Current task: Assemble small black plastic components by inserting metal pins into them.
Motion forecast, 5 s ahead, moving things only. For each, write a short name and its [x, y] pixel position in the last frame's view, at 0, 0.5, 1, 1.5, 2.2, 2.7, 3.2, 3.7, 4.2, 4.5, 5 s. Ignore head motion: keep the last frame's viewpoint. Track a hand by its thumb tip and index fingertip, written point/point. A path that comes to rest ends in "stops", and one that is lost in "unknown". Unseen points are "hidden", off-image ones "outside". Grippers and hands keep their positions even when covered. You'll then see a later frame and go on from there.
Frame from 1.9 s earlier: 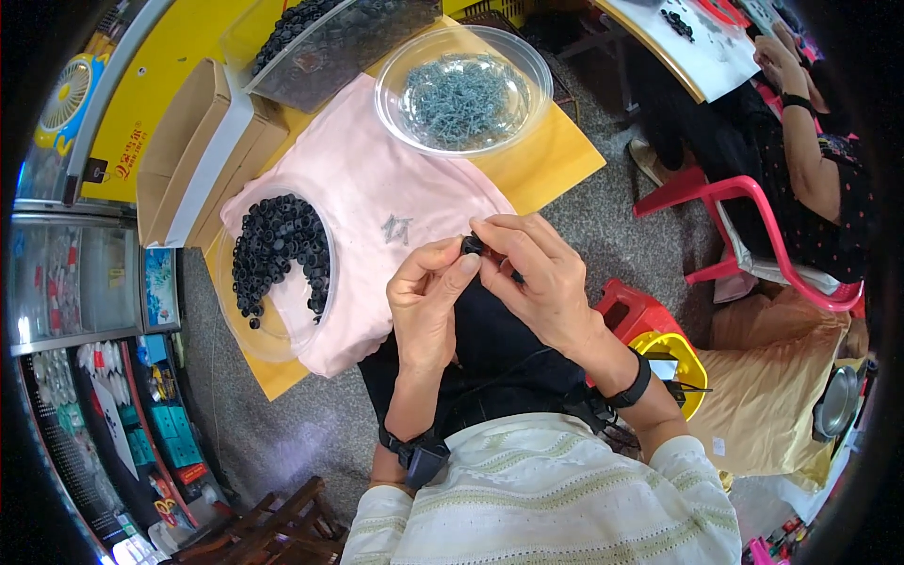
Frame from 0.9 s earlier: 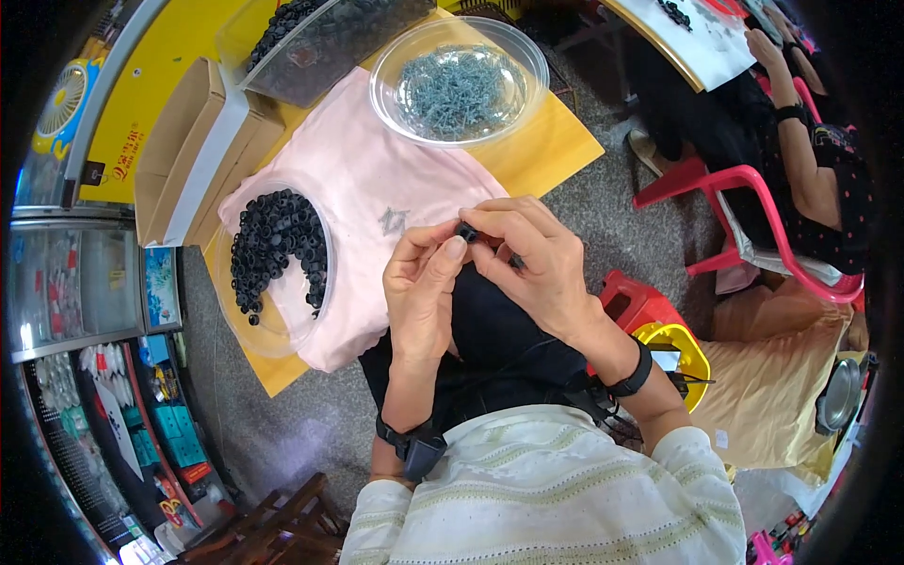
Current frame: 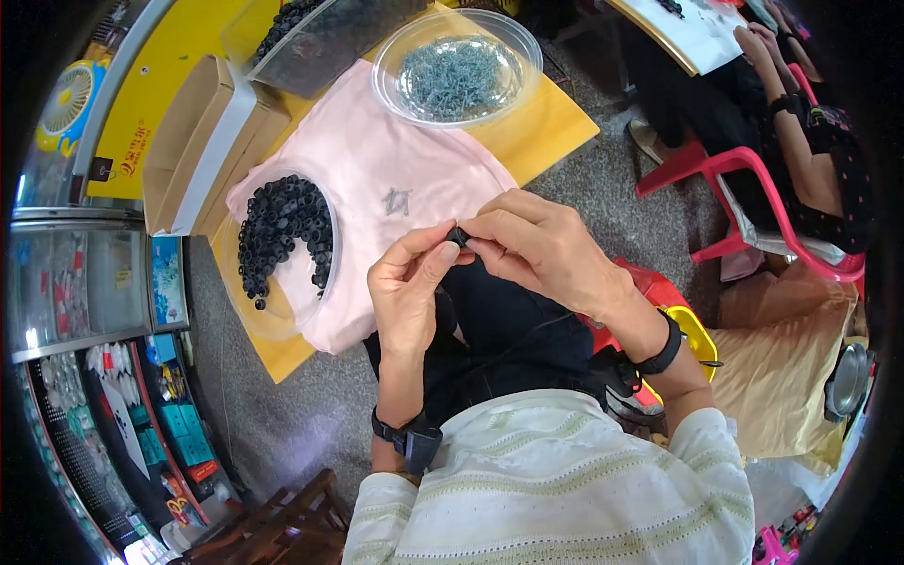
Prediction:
black plastic cap: [456, 236] [447, 279] [430, 278] [434, 239] [435, 232] [420, 239] [425, 237] [431, 236] [450, 228] [461, 224] [437, 229]
small black plastic insert: hidden hidden hidden [441, 230] [455, 219] [437, 226] [436, 229] [444, 227] [471, 215] [479, 210] [460, 218]
left hand: [449, 247]/[447, 224] [446, 293]/[432, 265] [435, 295]/[413, 271] [437, 257]/[421, 237] [435, 248]/[421, 224] [413, 250]/[403, 234] [423, 254]/[406, 232] [427, 253]/[414, 229] [446, 244]/[433, 221] [457, 240]/[443, 215] [431, 241]/[423, 220]
right hand: [483, 253]/[478, 224] [471, 287]/[471, 272] [450, 286]/[449, 267] [452, 242]/[447, 219] [471, 221]/[457, 217] [447, 235]/[439, 222] [447, 239]/[445, 224] [455, 236]/[450, 216] [489, 214]/[472, 209] [496, 210]/[480, 206] [477, 227]/[466, 211]

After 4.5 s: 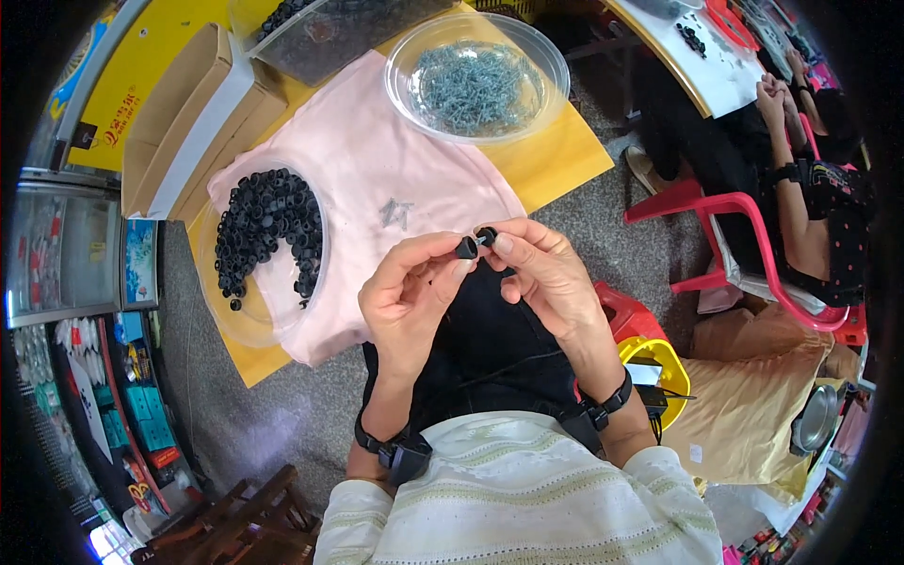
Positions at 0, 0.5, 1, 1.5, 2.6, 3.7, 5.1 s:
black plastic cap: [466, 249] [440, 252] [444, 251] [451, 249] [451, 247] [399, 217] hidden
small black plastic insert: [486, 236] [468, 245] [459, 250] [459, 249] hidden hidden hidden
left hand: [460, 265]/[448, 237] [432, 264]/[426, 239] [437, 267]/[428, 240] [438, 263]/[435, 237] [449, 263]/[439, 250] [398, 236]/[380, 211] [269, 288]/[269, 277]
right hand: [505, 238]/[486, 230] [486, 258]/[475, 237] [471, 263]/[472, 244] [472, 270]/[471, 238] [462, 263]/[462, 234] outside [804, 399]/[798, 402]

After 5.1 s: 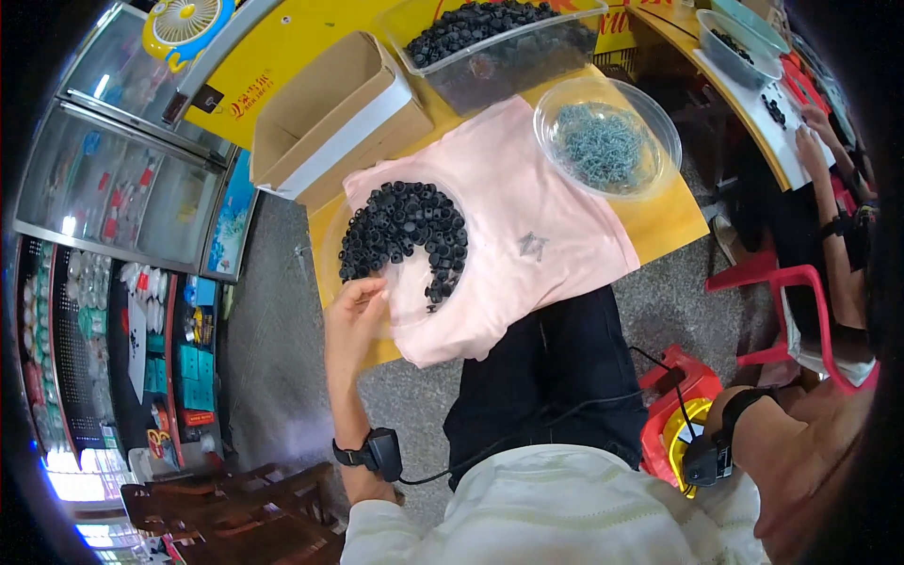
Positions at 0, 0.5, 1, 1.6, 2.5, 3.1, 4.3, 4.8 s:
left hand: [383, 297]/[383, 287] [395, 295]/[395, 283] [358, 281]/[337, 254] [378, 277]/[363, 231] [426, 272]/[390, 223] [418, 281]/[387, 236] [415, 302]/[392, 258] [401, 292]/[388, 254]
right hand: [836, 431]/[831, 437] [847, 392]/[838, 404] unknown

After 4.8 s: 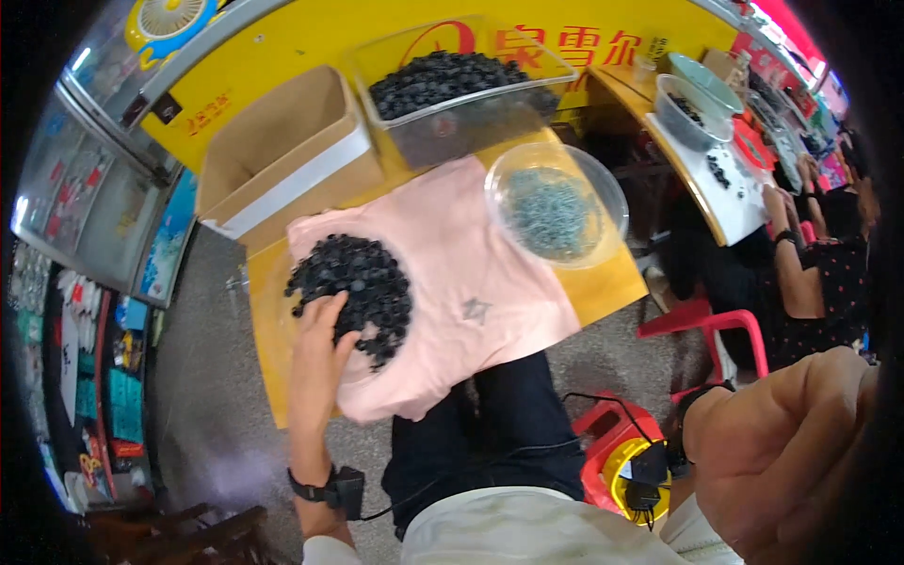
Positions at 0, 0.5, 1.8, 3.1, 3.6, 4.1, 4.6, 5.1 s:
small black plastic insert: hidden hidden hidden [351, 331] [422, 346] [470, 321] [469, 321] [501, 333]
left hand: [351, 339]/[341, 298] [352, 344]/[345, 312] [366, 346]/[359, 327] [351, 343]/[345, 328] [418, 356]/[411, 342] [465, 337]/[462, 311] [472, 332]/[470, 317] [493, 345]/[496, 324]

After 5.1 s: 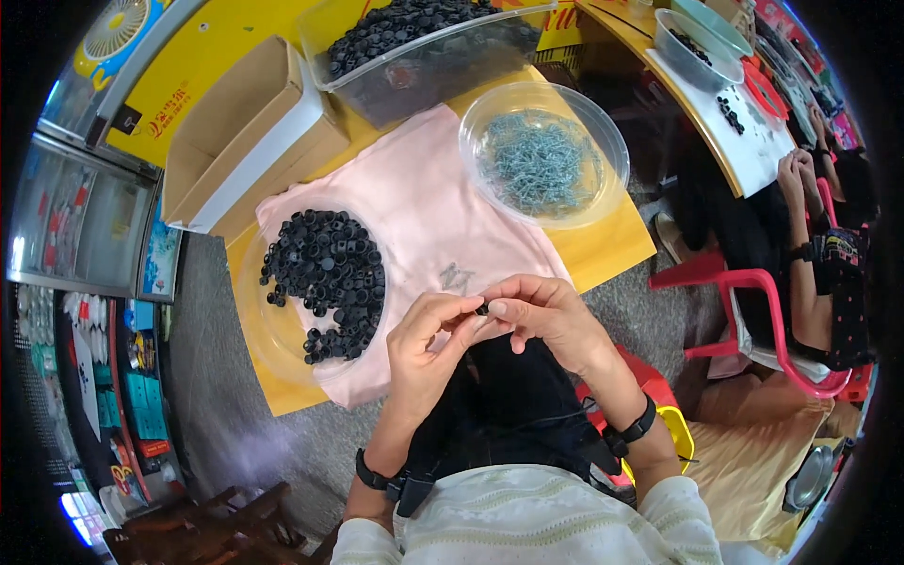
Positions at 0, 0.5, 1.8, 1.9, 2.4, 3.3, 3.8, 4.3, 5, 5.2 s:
small black plastic insert: [482, 308] [511, 281] [486, 286] [484, 286] [480, 296] [478, 300] [480, 316] [482, 320] [486, 327] [488, 329]
left hand: [473, 321]/[474, 299] [467, 279]/[467, 267] [461, 309]/[457, 292] [462, 308]/[458, 291] [461, 306]/[465, 294] [460, 313]/[456, 298] [454, 338]/[450, 323] [352, 320]/[339, 308] [371, 340]/[357, 311] [442, 343]/[430, 303]
right hand: [498, 304]/[483, 299] [515, 290]/[519, 279] [501, 291]/[487, 281] [500, 292]/[486, 281] [491, 301]/[479, 288] [490, 308]/[480, 290] [487, 321]/[472, 304] [476, 321]/[465, 304] [458, 329]/[445, 310] [499, 338]/[484, 315]

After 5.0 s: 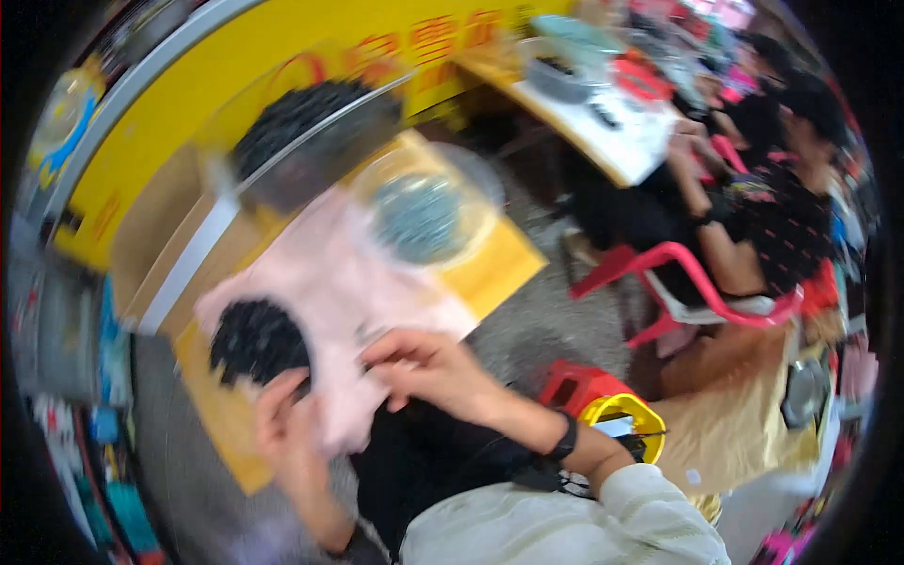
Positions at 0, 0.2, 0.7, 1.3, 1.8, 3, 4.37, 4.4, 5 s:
small black plastic insert: [399, 366] [399, 367] [399, 374] [399, 363] [374, 371] [378, 369] hidden hidden hidden
black plastic cap: hidden [360, 373] [377, 381] [372, 376] [354, 381] [372, 372] [382, 358] [382, 358] [393, 343]
left hand: [311, 403]/[293, 380] [367, 389]/[348, 358] [381, 394]/[369, 371] [375, 388]/[359, 366] [353, 394]/[341, 371] [370, 388]/[357, 368] [386, 377]/[373, 362] [386, 376]/[374, 362] [401, 362]/[381, 344]
right hand: [377, 374]/[363, 361] [411, 372]/[394, 356] [414, 376]/[397, 363] [410, 366]/[396, 351] [388, 377]/[374, 359] [396, 381]/[381, 355] [398, 371]/[382, 338] [398, 370]/[382, 338] [407, 355]/[397, 325]

